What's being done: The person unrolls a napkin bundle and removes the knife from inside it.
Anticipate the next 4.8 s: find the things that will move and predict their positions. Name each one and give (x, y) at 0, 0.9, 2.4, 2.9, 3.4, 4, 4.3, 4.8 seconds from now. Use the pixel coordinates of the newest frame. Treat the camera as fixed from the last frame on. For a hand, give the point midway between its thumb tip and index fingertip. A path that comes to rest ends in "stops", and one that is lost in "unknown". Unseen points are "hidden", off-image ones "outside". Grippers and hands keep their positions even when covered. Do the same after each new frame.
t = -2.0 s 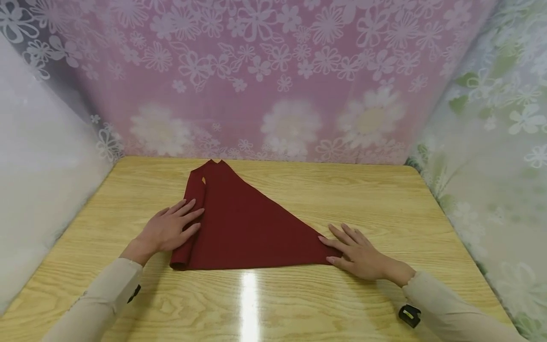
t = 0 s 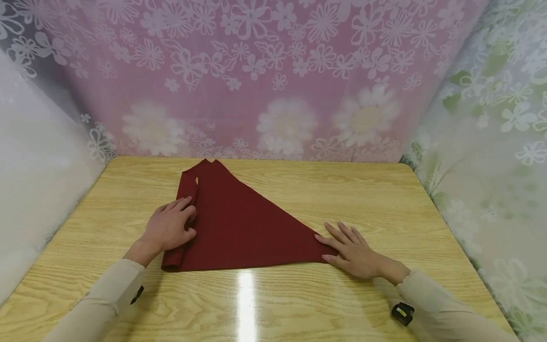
dark red cloth napkin: (233, 227) (230, 227) (238, 222) (255, 219) stops
gold table knife: (197, 181) (187, 186) (198, 182) (218, 178) (220, 177) (221, 177) (222, 176) (211, 179)
left hand: (197, 225) (186, 219) (201, 219) (220, 213) (222, 213) (219, 211) (217, 212) (210, 214)

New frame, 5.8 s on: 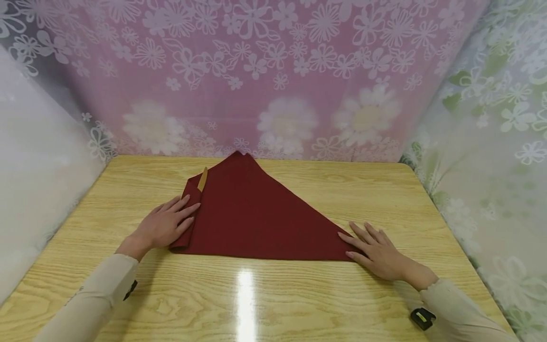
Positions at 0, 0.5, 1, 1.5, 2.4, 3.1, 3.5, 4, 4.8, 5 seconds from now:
left hand: (202, 213) (207, 216) (204, 215) (201, 217) (187, 214) (190, 212) (199, 218) (191, 220) (181, 216) unknown

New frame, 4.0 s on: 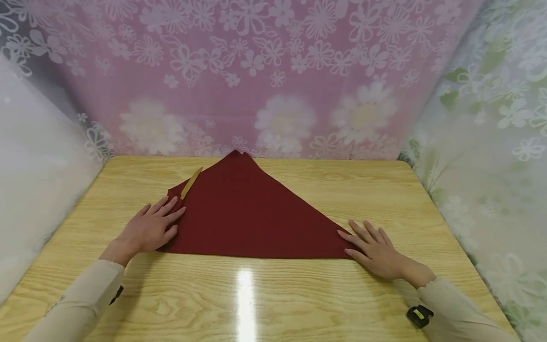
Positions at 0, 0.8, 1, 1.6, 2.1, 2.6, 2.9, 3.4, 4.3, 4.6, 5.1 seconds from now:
left hand: (189, 217) (178, 212) unknown

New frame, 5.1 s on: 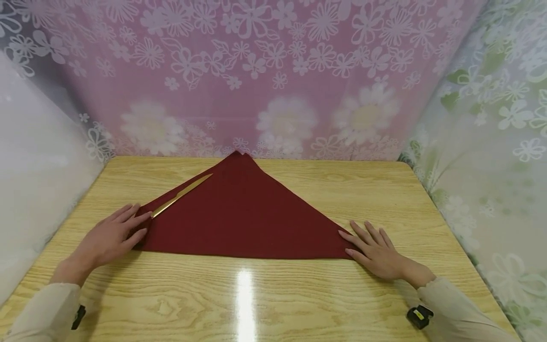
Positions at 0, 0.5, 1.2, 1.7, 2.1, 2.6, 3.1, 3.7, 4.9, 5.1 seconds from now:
left hand: (156, 223) (162, 230) (152, 229) (137, 228) (129, 229) (134, 228) (137, 234) (125, 231) (113, 233) (111, 232)

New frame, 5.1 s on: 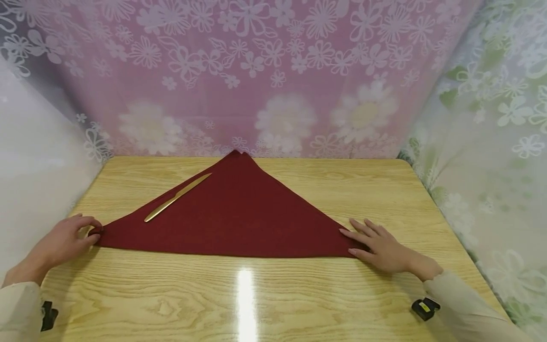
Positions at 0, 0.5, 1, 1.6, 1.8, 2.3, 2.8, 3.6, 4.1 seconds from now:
left hand: (110, 232) (103, 235) (99, 237) (96, 238) (97, 238) (98, 236) (98, 236) (101, 236) (114, 227)

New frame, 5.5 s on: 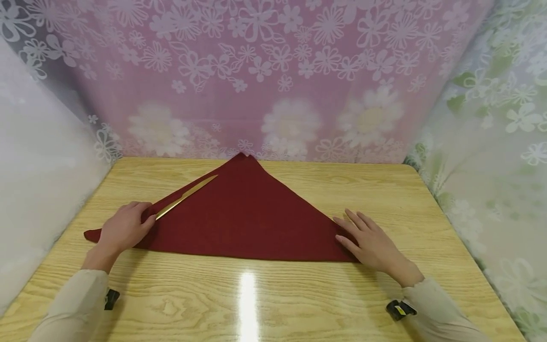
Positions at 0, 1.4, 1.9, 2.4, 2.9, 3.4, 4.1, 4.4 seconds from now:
gold table knife: (184, 197) (184, 197) (185, 196) (184, 194) (205, 186) (252, 179) (297, 186) (310, 186)
left hand: (161, 212) (173, 213) (175, 215) (174, 215) (196, 203) (240, 194) (284, 193) (299, 193)

